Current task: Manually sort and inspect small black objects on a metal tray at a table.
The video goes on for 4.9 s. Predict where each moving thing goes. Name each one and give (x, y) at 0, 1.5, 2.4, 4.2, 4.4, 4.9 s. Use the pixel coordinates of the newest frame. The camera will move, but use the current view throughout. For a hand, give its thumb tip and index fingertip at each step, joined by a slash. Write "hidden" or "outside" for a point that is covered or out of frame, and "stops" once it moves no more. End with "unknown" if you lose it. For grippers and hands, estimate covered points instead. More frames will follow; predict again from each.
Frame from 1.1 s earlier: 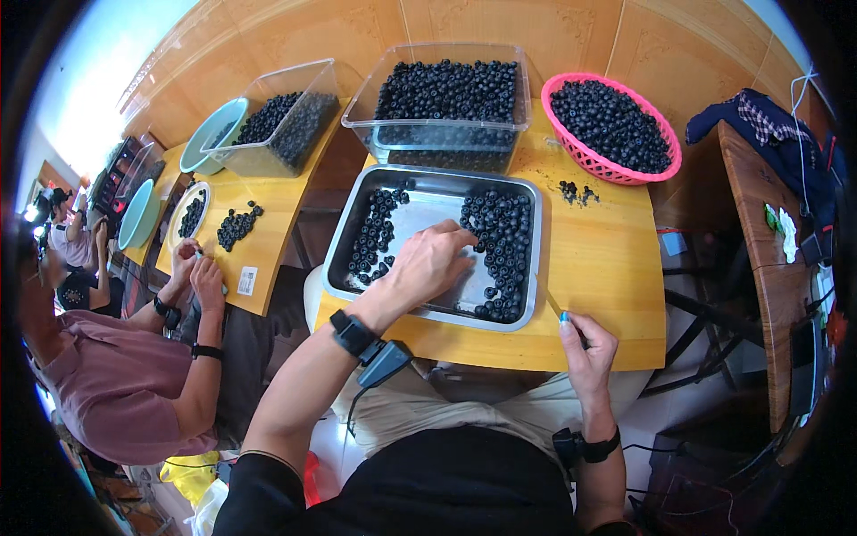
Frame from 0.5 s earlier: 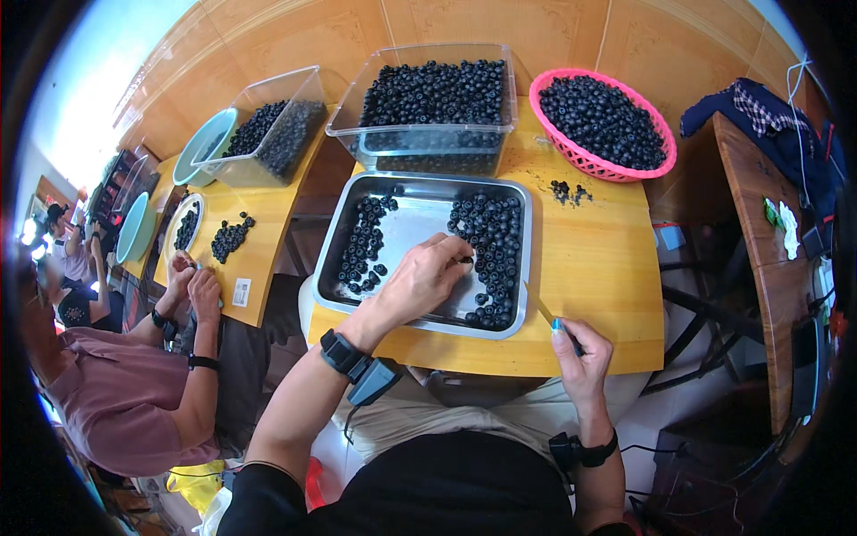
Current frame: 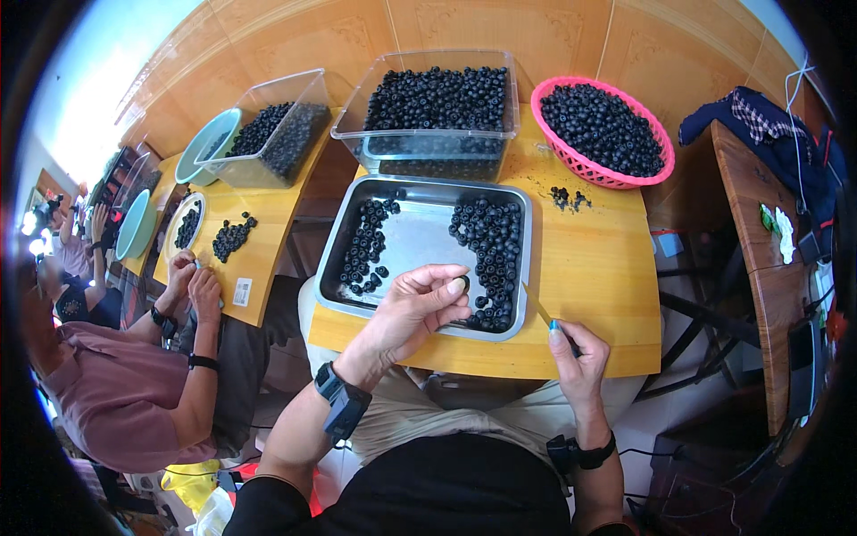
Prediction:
small knife with blue handle: (553, 326) (511, 335) (525, 312) (558, 316) stops
small black berry: (463, 283) (459, 312) (459, 322) hidden hidden hidden
left hand: (453, 285)/(465, 274) (449, 310)/(460, 297) (444, 324)/(456, 313) (477, 277)/(482, 262) stops
right hand: (550, 333)/(551, 324) (507, 349)/(513, 327) (517, 329)/(525, 314) (557, 322)/(554, 317) stops

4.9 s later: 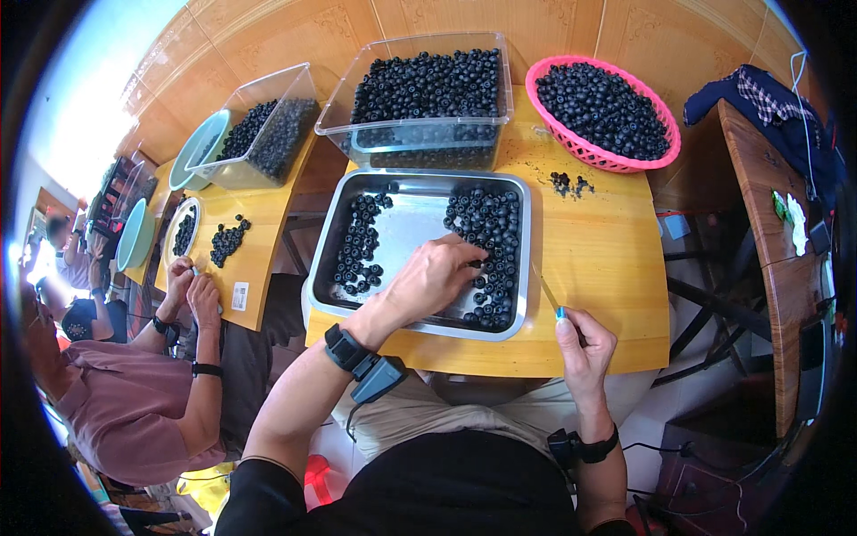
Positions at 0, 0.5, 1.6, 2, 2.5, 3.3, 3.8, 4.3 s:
small knife with blue handle: (560, 312) (557, 312) (535, 315) (519, 325) (519, 333) (552, 308) stops
small black berry: (475, 264) (480, 278) (481, 288) (477, 297) (471, 308) (429, 298) (384, 230) hidden
left hand: (472, 272)/(480, 257) (470, 273)/(484, 264) (463, 292)/(473, 276) (465, 299)/(476, 285) (462, 306)/(472, 295) (432, 307)/(429, 298) (383, 233)/(384, 227) (373, 231)/(372, 227)
right hand: (558, 321)/(556, 314) (555, 320)/(554, 314) (533, 325)/(532, 317) (517, 336)/(521, 321) (515, 343)/(523, 324) (550, 317)/(551, 308) stops

